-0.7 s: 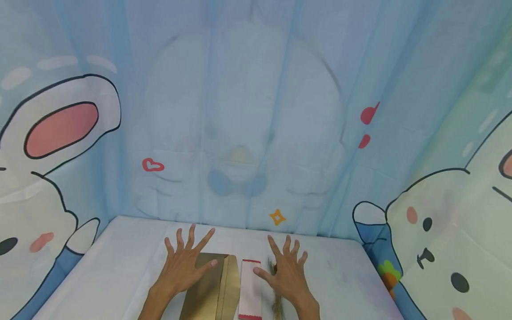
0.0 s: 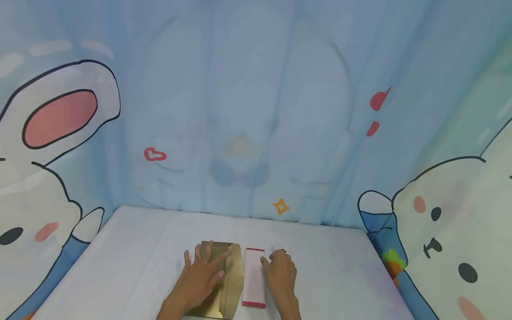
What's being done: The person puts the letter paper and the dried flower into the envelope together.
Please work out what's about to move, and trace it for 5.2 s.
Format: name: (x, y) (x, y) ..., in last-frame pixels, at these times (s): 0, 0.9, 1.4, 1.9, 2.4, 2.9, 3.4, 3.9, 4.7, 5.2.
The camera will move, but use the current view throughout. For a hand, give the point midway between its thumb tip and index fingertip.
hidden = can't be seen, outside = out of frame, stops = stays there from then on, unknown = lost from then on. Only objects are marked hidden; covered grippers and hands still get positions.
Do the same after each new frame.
white letter paper with red edges: (254, 277) (252, 275) (244, 269) (240, 268) (236, 275) (230, 276) (226, 275) (224, 275) hidden hidden
left hand: (242, 257) (241, 271) (241, 271) (240, 270) stops
right hand: (280, 254) (277, 262) (271, 257) (266, 257) (263, 264) (255, 262) (247, 262) (244, 261) stops

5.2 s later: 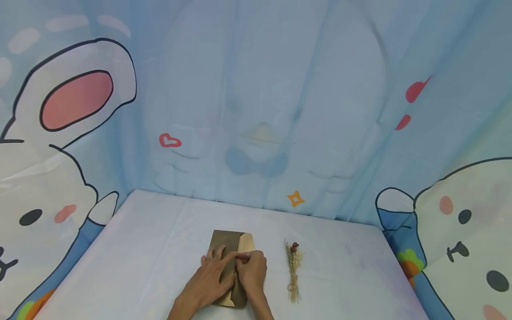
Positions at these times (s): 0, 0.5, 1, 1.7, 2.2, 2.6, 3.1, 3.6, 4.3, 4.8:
dried flower bunch: (293, 269) (293, 269) (293, 269) (298, 273) (298, 273) (290, 271) (276, 269) (265, 269) (244, 270) (237, 271)
right hand: (253, 254) (273, 250) (300, 254) (312, 264) (311, 263) (305, 259) (293, 256) (280, 254) (266, 256) (256, 257)

